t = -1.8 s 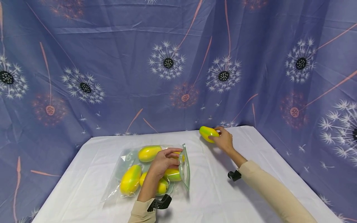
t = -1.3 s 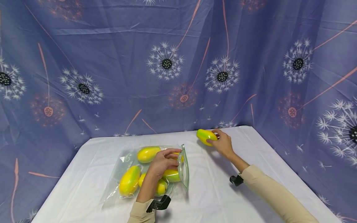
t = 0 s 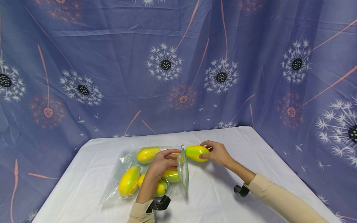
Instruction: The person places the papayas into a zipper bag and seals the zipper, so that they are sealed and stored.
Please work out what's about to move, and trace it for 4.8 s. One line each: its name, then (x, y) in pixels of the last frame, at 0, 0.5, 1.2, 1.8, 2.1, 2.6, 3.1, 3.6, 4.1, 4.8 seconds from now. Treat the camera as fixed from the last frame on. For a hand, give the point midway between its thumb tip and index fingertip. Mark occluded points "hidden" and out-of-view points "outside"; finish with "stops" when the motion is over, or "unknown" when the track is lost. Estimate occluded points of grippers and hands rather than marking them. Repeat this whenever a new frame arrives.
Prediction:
yellow-green papaya: (197, 154) (197, 156) (196, 159) (194, 159) (192, 159) (191, 159) (189, 159) (186, 160) (186, 161) (183, 161)
yellow-green papaya: (148, 155) (148, 155) (148, 155) (146, 156) (145, 156) (143, 156) (141, 157) (139, 157) (138, 157) (135, 158)
yellow-green papaya: (173, 158) (173, 158) (173, 158) (170, 157) (168, 157) (165, 156) (162, 156) (160, 156) (160, 156) (156, 157)
right hand: (201, 152) (200, 156) (199, 158) (197, 158) (195, 158) (193, 158) (190, 158) (187, 159) (190, 161) (186, 161)

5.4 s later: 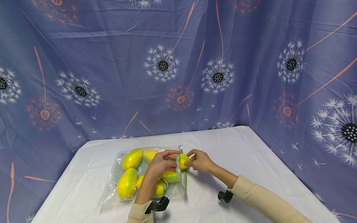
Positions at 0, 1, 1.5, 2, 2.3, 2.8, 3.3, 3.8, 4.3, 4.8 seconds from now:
yellow-green papaya: (180, 162) (174, 160) (172, 157) stops
left hand: (178, 159) (178, 160) (178, 160) (178, 159) (179, 161) (180, 161) (181, 164) (182, 163) (182, 160) (181, 150)
right hand: (186, 162) (182, 164) (181, 165) (184, 164) (188, 162) (190, 162) (190, 163) (188, 162) (190, 160) (192, 159)

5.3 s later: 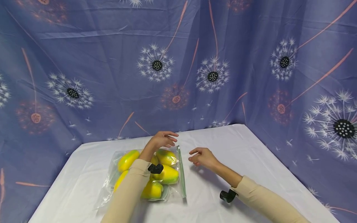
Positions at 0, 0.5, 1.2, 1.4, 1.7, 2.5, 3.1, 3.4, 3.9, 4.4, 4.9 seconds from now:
right hand: (190, 158) (191, 156) (187, 149) (186, 148) (183, 148) (177, 147) (175, 147) (175, 147) (176, 149) (176, 153) (177, 158)

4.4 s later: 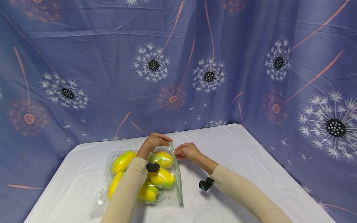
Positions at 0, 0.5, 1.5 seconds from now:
right hand: (173, 153) (174, 158) (176, 178)

